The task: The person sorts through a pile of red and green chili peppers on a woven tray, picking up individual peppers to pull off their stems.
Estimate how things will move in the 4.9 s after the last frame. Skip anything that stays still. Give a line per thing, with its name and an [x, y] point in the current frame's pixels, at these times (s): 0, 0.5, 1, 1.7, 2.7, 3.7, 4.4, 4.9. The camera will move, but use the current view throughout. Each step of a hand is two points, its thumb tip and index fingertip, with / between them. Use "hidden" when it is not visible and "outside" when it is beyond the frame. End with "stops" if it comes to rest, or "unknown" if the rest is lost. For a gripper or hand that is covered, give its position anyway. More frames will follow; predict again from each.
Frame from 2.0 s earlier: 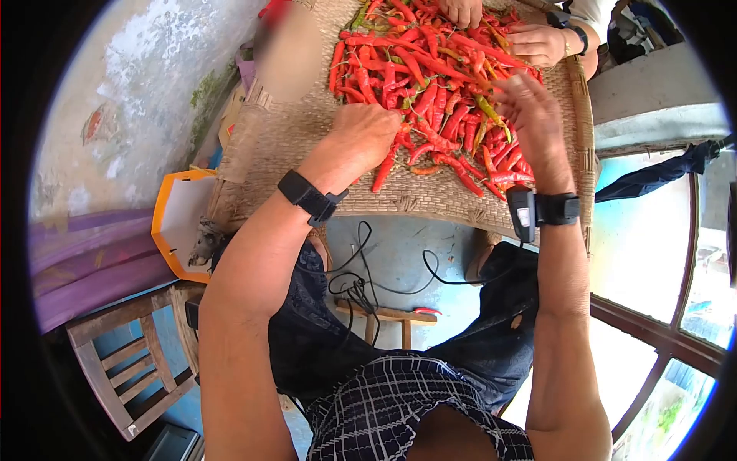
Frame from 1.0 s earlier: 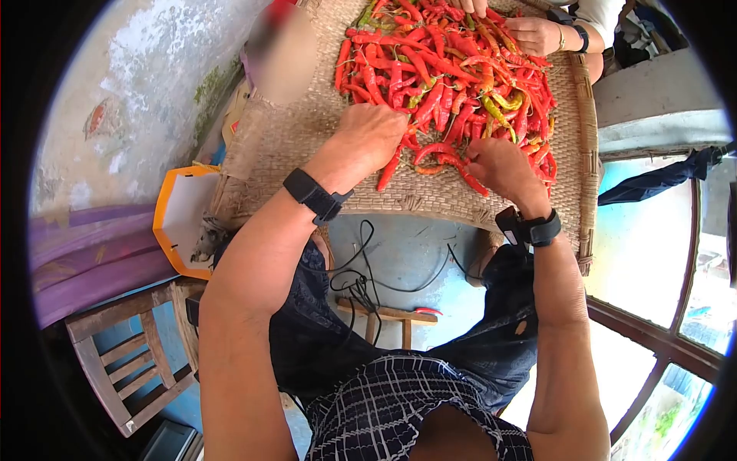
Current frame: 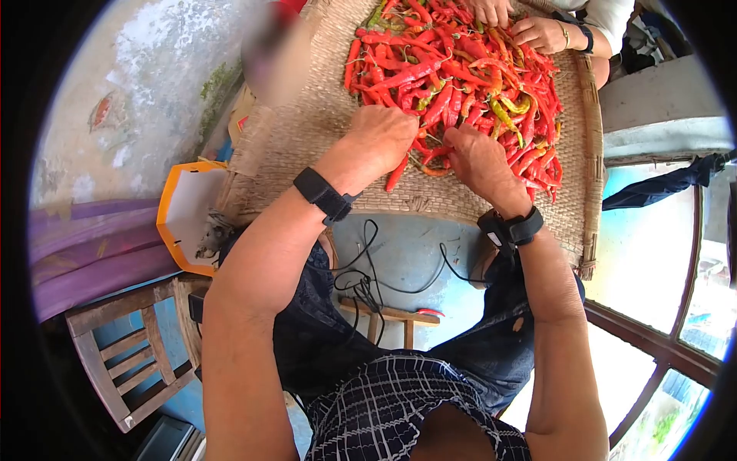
left hand: [396, 133]/[398, 132] [397, 132]/[402, 132] [395, 132]/[400, 133] [396, 133]/[399, 133] [395, 134]/[399, 134] [399, 136]/[402, 133] [397, 121]/[402, 84] [414, 148]/[426, 133]
right hand: [452, 150]/[454, 143] [535, 80]/[528, 75] [472, 175]/[478, 169] [446, 149]/[452, 142] [513, 191]/[513, 175] [501, 114]/[495, 104] [441, 164]/[440, 137] [490, 161]/[487, 159]

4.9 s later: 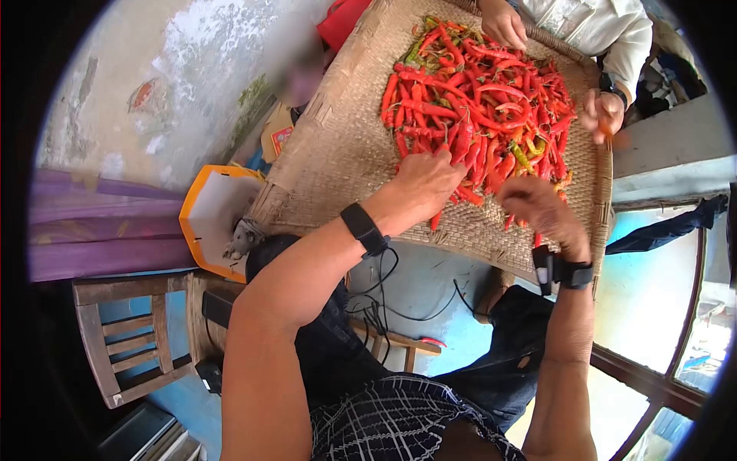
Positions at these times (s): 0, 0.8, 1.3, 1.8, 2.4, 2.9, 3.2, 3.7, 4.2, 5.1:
green chili pepper: hidden [462, 157] [462, 157] [462, 157] [445, 152] [431, 148] [451, 128] [464, 133] [548, 94] [538, 105]
left hand: [440, 184]/[452, 173] [443, 204]/[451, 199] [410, 151]/[417, 150] [397, 138]/[402, 130] [438, 173]/[454, 166] [413, 133]/[420, 132] [454, 127]/[443, 128] [477, 142]/[465, 162] [437, 175]/[445, 158] [442, 149]/[436, 149]
right hand: [507, 203]/[504, 201] [488, 153]/[494, 165] [500, 182]/[496, 184] [458, 189]/[469, 178] [467, 202]/[467, 191] [493, 196]/[487, 186] [480, 194]/[478, 188] [460, 180]/[457, 177] [546, 138]/[537, 128] [520, 160]/[514, 162]

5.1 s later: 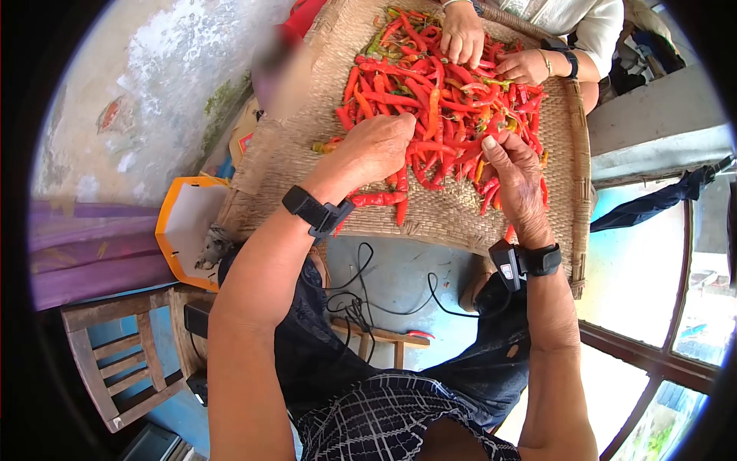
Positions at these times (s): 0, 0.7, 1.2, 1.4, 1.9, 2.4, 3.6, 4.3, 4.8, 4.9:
plump red chili pepper: [488, 136] [441, 149] hidden hidden hidden hidden hidden hidden hidden hidden
thick red chili pepper: hidden hidden [436, 126] [445, 138] [478, 95] hidden hidden hidden hidden hidden
slim red chili pepper: hidden hidden hidden hidden [424, 132] [435, 147] hidden hidden hidden hidden
long red chili pepper: hidden hidden hidden hidden hidden hidden [383, 149] [403, 171] [397, 142] [412, 149]
left hand: [404, 137]/[399, 138] [430, 161]/[427, 137] [424, 144]/[421, 130] [436, 163]/[438, 148] [413, 138]/[411, 133] [429, 142]/[425, 142] [404, 116]/[408, 112] [430, 149]/[436, 134] [412, 108]/[413, 85] [426, 115]/[429, 89]
right hand: [486, 141]/[481, 143] [435, 156]/[434, 141] [512, 122]/[499, 122] [436, 158]/[434, 166] [511, 117]/[497, 114] [436, 163]/[436, 151] [443, 181]/[447, 175] [440, 177]/[445, 167] [474, 136]/[470, 125] [429, 163]/[424, 151]

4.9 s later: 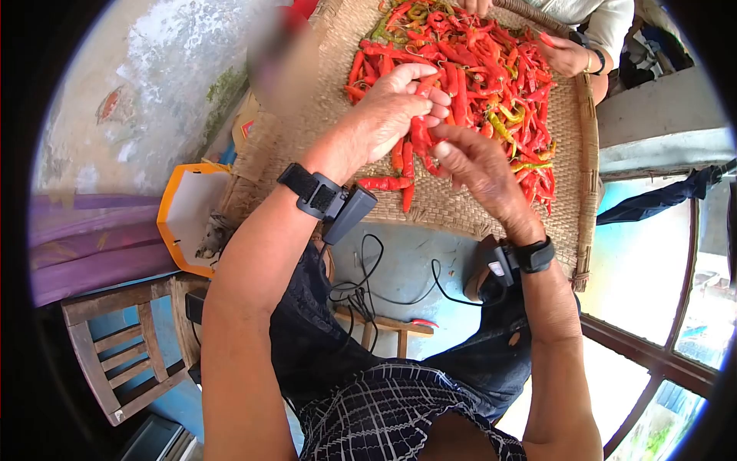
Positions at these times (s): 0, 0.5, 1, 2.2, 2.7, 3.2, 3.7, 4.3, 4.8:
long red chili pepper: [419, 133] [490, 74] hidden hidden hidden hidden hidden hidden hidden
short red chili pepper: [408, 197] [408, 197] [408, 197] [432, 184] hidden hidden hidden hidden hidden
pale-tipped red chili pepper: hidden hidden hidden hidden [401, 76] [422, 89] [424, 96] [417, 93] [425, 102]
tapered red chili pepper: hidden hidden hidden hidden [459, 170] [459, 145] [444, 159] hidden hidden
broad red chili pepper: hidden hidden hidden hidden hidden hidden hidden [438, 143] [549, 85]
left hand: [435, 98]/[437, 73] [376, 117]/[368, 107] [428, 138]/[420, 129] [407, 159]/[408, 153] [414, 88]/[410, 91] [440, 104]/[432, 109] [433, 113]/[424, 114] [420, 112]/[414, 103] [430, 121]/[408, 98]
right hand: [437, 147]/[432, 135] [490, 102]/[480, 99] [424, 157]/[423, 149] [435, 178]/[442, 170] [495, 176]/[490, 171] [462, 144]/[468, 138] [434, 132]/[464, 118] [440, 173]/[446, 164] [541, 109]/[541, 101]

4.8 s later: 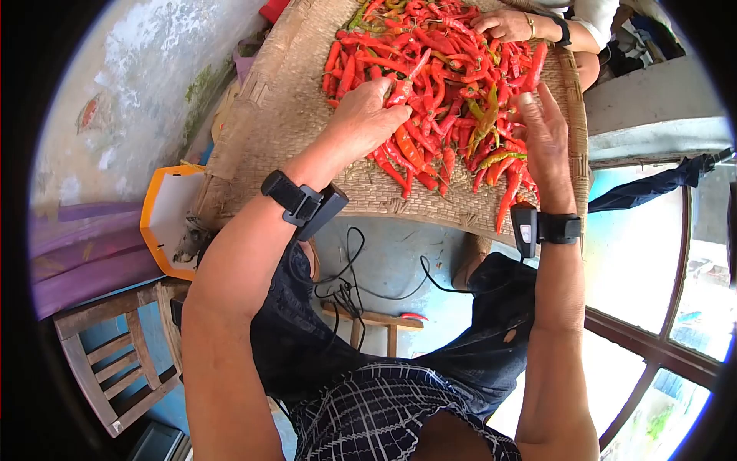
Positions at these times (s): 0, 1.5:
left hand: [408, 109]/[385, 87] [413, 119]/[394, 113]
right hand: [526, 94]/[526, 86] [453, 96]/[466, 78]

